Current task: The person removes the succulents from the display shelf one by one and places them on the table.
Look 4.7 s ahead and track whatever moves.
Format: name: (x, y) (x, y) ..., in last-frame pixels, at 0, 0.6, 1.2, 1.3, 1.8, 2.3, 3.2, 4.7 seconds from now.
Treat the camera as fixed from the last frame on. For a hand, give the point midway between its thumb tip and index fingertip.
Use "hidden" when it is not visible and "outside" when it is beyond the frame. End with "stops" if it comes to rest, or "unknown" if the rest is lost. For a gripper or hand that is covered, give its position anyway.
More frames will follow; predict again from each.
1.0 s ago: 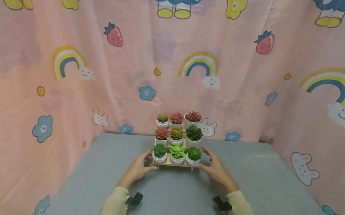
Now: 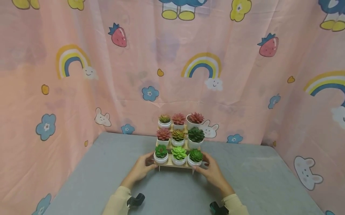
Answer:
green pointed succulent in round white pot: (195, 158) (196, 158) (210, 155) (212, 154) (215, 158) (217, 161) stops
right hand: (200, 157) (200, 157) (213, 154) (216, 154) (218, 157) (221, 162) (224, 153) (198, 158)

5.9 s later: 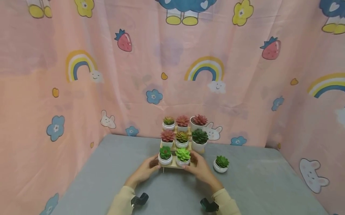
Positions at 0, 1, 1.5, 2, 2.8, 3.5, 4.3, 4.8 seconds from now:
lime green succulent in round white pot: (183, 157) (186, 159) (192, 163) (197, 162) (225, 152) (242, 152) (243, 159) (240, 163)
right hand: (189, 157) (190, 160) (195, 164) (202, 163) (228, 151) (245, 153) (247, 160) (244, 163)

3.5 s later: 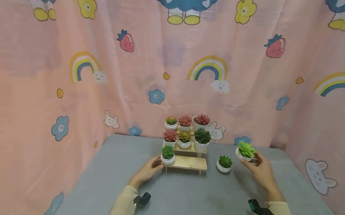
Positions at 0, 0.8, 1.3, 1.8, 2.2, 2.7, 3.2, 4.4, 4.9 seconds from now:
lime green succulent in round white pot: (245, 152) (246, 160) (244, 163) (242, 167) stops
right hand: (249, 153) (250, 160) (248, 163) (244, 167) (245, 168) (248, 164) (250, 154) (209, 158) (192, 159)

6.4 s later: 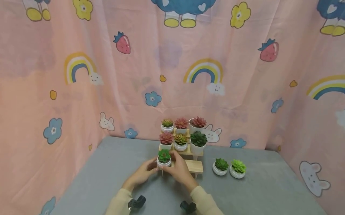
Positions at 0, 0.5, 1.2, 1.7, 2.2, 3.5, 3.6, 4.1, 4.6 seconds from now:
green succulent with red center in round white pot: (164, 159) (172, 163) (196, 157) (219, 154) (236, 153) (256, 160) (257, 160) (258, 166) (257, 170)
right hand: (168, 159) (176, 162) (199, 157) (223, 152) (240, 152) (261, 159) (261, 160) (263, 165) (263, 170)

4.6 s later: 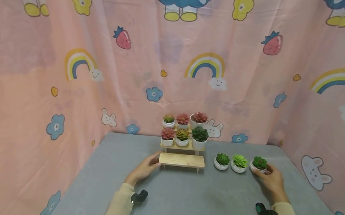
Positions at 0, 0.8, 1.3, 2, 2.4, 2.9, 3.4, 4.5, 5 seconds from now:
dark green succulent in tall white pot: (199, 137) (199, 137) (199, 137) (199, 137) (199, 137) (199, 137) (199, 137) (201, 138) (203, 144)
right hand: (264, 165) (262, 165) (266, 161) (258, 153) (246, 153) (225, 149) (210, 140) (208, 136) (209, 142)

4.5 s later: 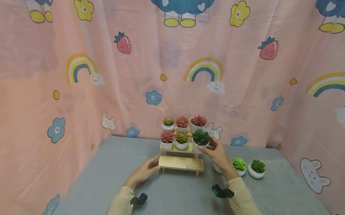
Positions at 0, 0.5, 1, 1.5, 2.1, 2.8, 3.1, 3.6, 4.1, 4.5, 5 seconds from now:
dark green succulent in tall white pot: (201, 141) (203, 146) (207, 160) (212, 166) (220, 171) (225, 179) (225, 180) (227, 183) stops
right hand: (207, 139) (208, 145) (212, 157) (218, 164) (228, 169) (234, 176) (234, 178) (235, 177) (238, 169) (229, 157) (202, 152)

